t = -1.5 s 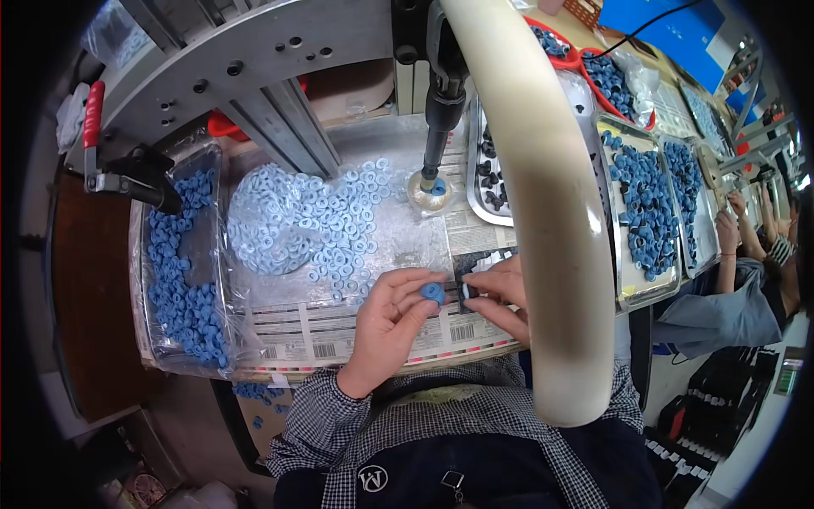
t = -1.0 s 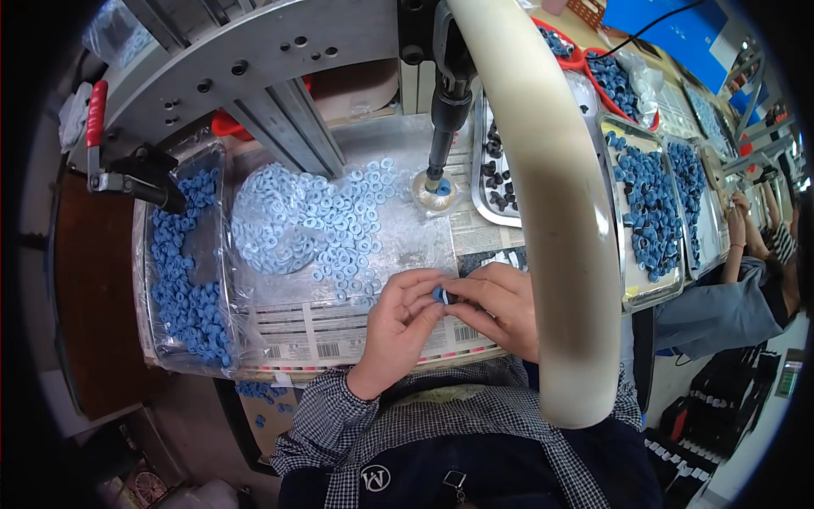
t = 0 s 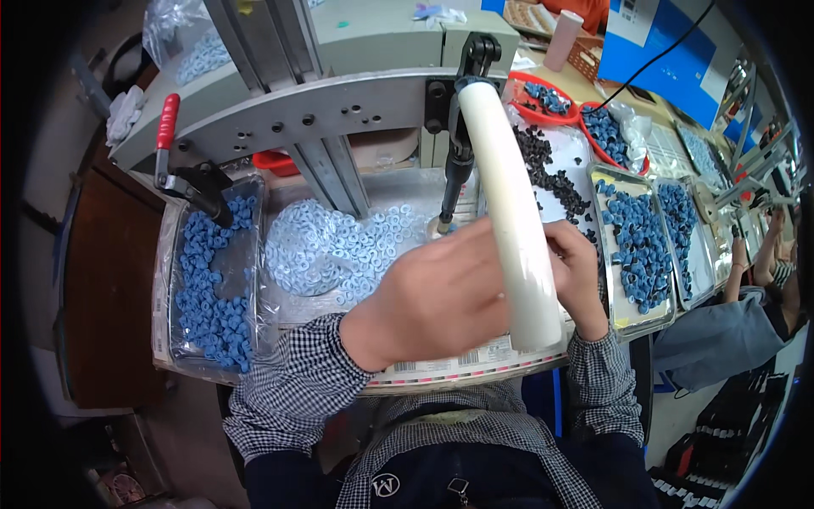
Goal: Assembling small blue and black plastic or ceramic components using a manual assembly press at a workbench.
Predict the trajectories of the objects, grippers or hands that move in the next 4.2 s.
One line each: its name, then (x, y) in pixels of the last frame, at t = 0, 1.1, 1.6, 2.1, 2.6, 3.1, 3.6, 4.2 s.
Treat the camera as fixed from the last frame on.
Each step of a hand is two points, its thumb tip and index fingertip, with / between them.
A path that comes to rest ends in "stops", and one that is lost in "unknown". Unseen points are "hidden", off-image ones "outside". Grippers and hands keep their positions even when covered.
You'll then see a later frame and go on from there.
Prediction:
cream press lever handle: (515, 210) (477, 3) outside (491, 177) (513, 220) stops
left hand: (514, 285)/(548, 264) (448, 244)/(450, 221) (453, 238)/(448, 206) (445, 236)/(435, 203) (358, 281)/(352, 249) (381, 301)/(383, 284) (409, 321)/(416, 305) (415, 298)/(431, 291)
right hand: (531, 241)/(529, 227) (602, 223)/(608, 199) (518, 7)/outside (417, 444)/(477, 384) (581, 215)/(580, 207) (565, 194)/(562, 187) (552, 205)/(553, 199) (545, 255)/(544, 241)

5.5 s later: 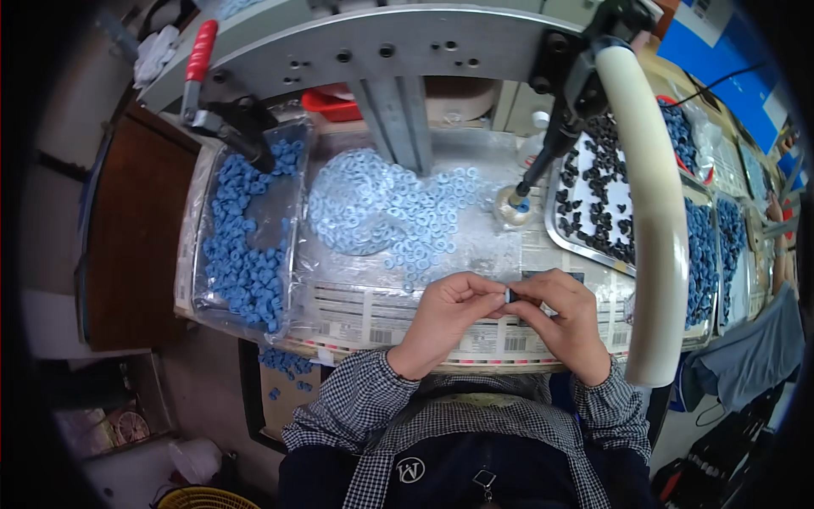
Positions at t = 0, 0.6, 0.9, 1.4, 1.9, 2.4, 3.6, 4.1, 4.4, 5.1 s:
cream press lever handle: (656, 210) (656, 210) (656, 210) (656, 210) (656, 210) (656, 210) outside outside outside outside
small blue housing: (521, 205) (521, 205) (521, 205) (521, 205) (521, 205) (521, 205) (515, 204) (693, 246) hidden hidden
pale blue ring: (507, 295) (564, 280) (580, 279) (555, 296) (516, 301) (510, 305) hidden (470, 208) (508, 204) hidden
small black insert: (514, 295) (570, 283) (587, 279) (563, 296) (528, 302) (522, 305) hidden (476, 207) (507, 203) (512, 200)
small blue housing: hidden (250, 227) (251, 217) (450, 288) (501, 300) (501, 304) hidden (490, 213) (518, 205) (520, 204)
left hand: (496, 297)/(503, 290) (249, 233)/(253, 217) (254, 229)/(251, 211) (440, 303)/(445, 274) (492, 317)/(496, 289) (494, 321)/(500, 290) unknown
right hand: (508, 307)/(511, 284) (562, 293)/(568, 272) (582, 290)/(589, 272) (563, 305)/(568, 293) (524, 316)/(529, 290) (518, 321)/(520, 295) (507, 212)/(510, 191) (689, 249)/(696, 234) (662, 229)/(670, 210) unknown

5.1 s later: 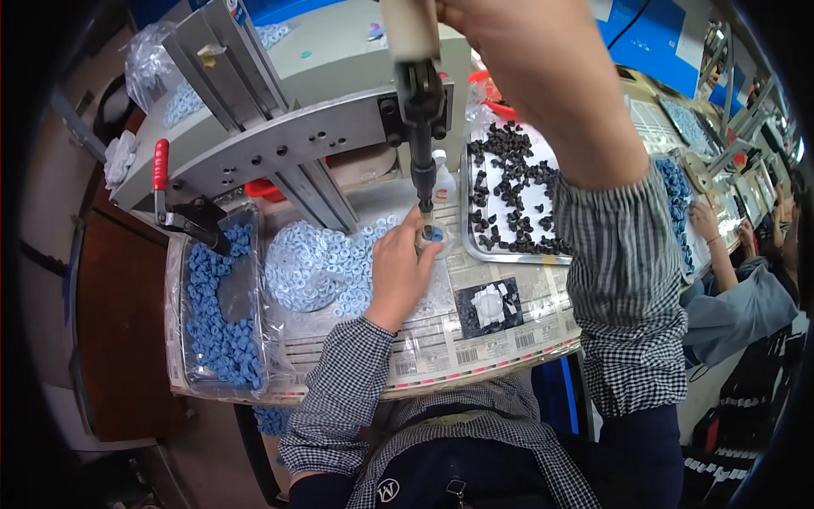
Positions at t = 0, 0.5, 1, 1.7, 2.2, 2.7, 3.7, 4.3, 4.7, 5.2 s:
cream press lever handle: (411, 23) (454, 219) (518, 200) stops
pale blue ring: hidden hidden hidden hidden hidden (432, 304) (456, 314) (498, 283) (514, 282) (491, 304)
small black insert: hidden hidden (544, 206) (526, 249) (497, 276) (465, 304) (462, 312) (505, 283) (520, 281) (498, 305)
small blue housing: hidden hidden hidden hidden hidden hidden hidden (227, 268) (255, 290) (410, 335)
left hand: (438, 245)/(416, 212) (438, 247)/(426, 212) (341, 281)/(334, 257) (391, 310)/(393, 294) (409, 333)/(411, 314) (418, 302)/(438, 296) (434, 325)/(440, 312) (229, 273)/(223, 257) (250, 296)/(249, 275) (404, 341)/(405, 323)
right hand: outside (441, 408)/(427, 345) (550, 210)/(547, 204) (513, 261)/(509, 236) (505, 275)/(502, 258) (468, 315)/(464, 295) (463, 323)/(456, 303) (502, 295)/(500, 275) (517, 292)/(517, 274) (500, 312)/(501, 298)

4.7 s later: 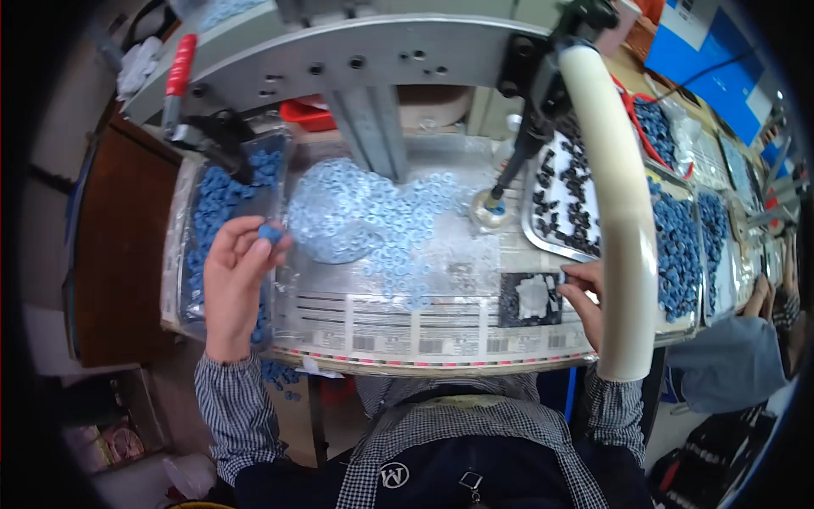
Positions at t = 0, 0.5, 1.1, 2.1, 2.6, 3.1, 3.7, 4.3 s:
cream press lever handle: (626, 210) (626, 210) (626, 210) (626, 210) (725, 151) outside outside outside
small black insert: (491, 204) (491, 204) (491, 204) (491, 204) (539, 209) (581, 215) hidden hidden
small blue housing: (499, 207) (499, 207) (499, 207) (499, 207) (544, 211) (582, 215) hidden hidden
pale blue ring: (562, 277) (533, 295) (503, 309) (499, 308) (702, 255) outside (482, 208) hidden
small black insert: (568, 279) (539, 297) (509, 311) (505, 310) (685, 262) outside (476, 207) (487, 203)
small blue housing: (270, 233) (442, 312) (488, 309) (495, 307) (721, 266) outside (491, 211) (497, 204)
left hand: (262, 240)/(265, 215) (433, 318)/(438, 297) (478, 325)/(479, 297) (487, 320)/(493, 296) (662, 281)/(713, 266) outside (480, 220)/(481, 198) (492, 215)/(488, 190)
right hand: (563, 289)/(568, 270) (539, 306)/(544, 291) (508, 321)/(512, 297) (499, 320)/(509, 297) (549, 226)/(550, 205) (571, 223)/(575, 209) (656, 231)/(674, 206) outside

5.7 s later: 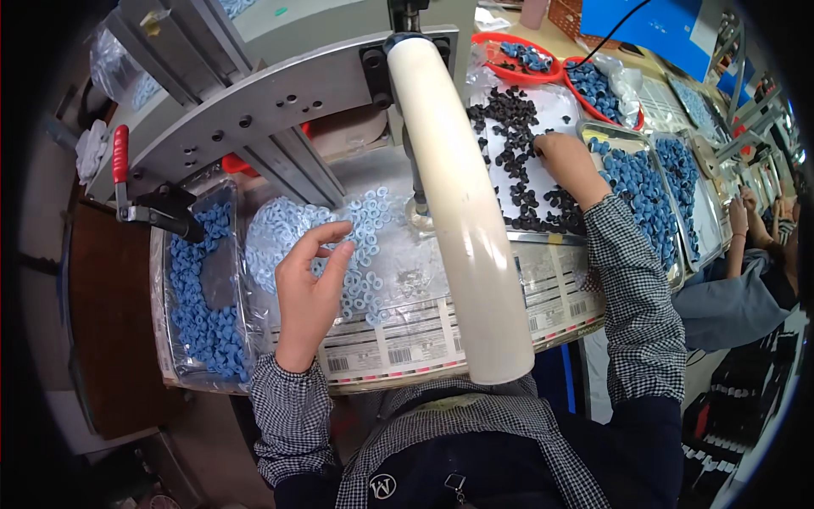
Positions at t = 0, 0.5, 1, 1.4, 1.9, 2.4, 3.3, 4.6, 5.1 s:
pale blue ring: hidden hidden hidden hidden (436, 282) (450, 290) (497, 266) (495, 288) (487, 286)
small black insert: (538, 150) (537, 168) (540, 208) (505, 244) (464, 283) (456, 290) (505, 266) (501, 287) (493, 286)
small blue housing: hidden hidden hidden hidden hidden hidden hidden (390, 313) (423, 303)
left hand: (348, 247)/(346, 228) (371, 228)/(370, 220) (377, 254)/(381, 247) (380, 243)/(380, 238) (426, 281)/(438, 270) (439, 292)/(448, 281) (196, 257)/(196, 247) (384, 326)/(386, 293) (425, 316)/(424, 284)
right hand: (546, 152)/(541, 149) (538, 175)/(539, 167) (542, 222)/(537, 200) (505, 257)/(506, 237) (470, 297)/(465, 274) (458, 298)/(454, 278) (504, 276)/(504, 258) (504, 295)/(506, 280) (495, 297)/(496, 280)

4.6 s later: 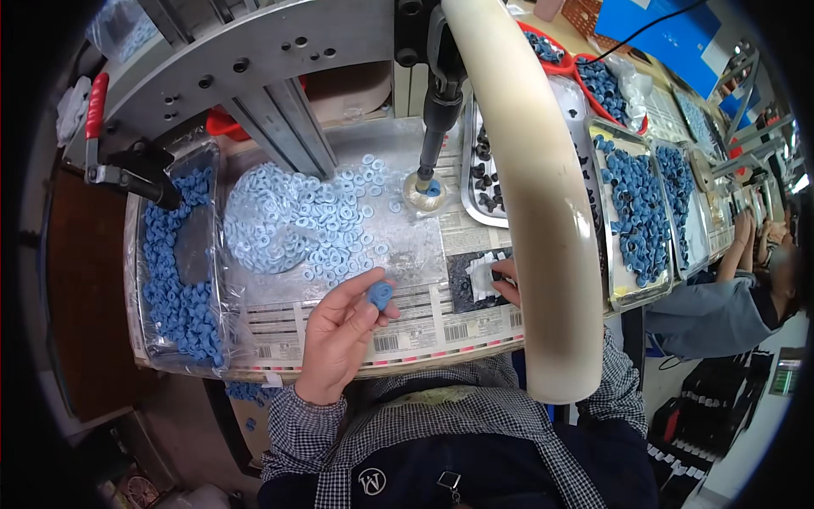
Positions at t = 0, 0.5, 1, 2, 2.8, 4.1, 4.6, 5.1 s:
cream press lever handle: (544, 185) (544, 185) (544, 185) (544, 185) outside outside (476, 163) (445, 192)
small black insert: (422, 186) (422, 186) (422, 186) (422, 186) (476, 169) hidden hidden hidden
small blue housing: (432, 188) (432, 188) (432, 188) (432, 188) (480, 173) hidden hidden hidden
pale blue ring: (491, 275) (483, 273) (437, 288) (440, 264) hidden hidden hidden hidden
small black insert: (497, 275) (490, 273) (443, 289) (433, 267) hidden (421, 183) hidden hidden
small blue housing: (379, 295) (416, 286) (429, 290) (445, 263) hidden (432, 185) hidden hidden
left hand: (372, 309)/(376, 273) (416, 300)/(417, 265) (430, 304)/(432, 271) (427, 282)/(439, 243) unknown
right hand: (500, 283)/(503, 268) (491, 285)/(493, 267) (449, 301)/(443, 272) (471, 298)/(467, 272) (468, 183)/(473, 166) unknown

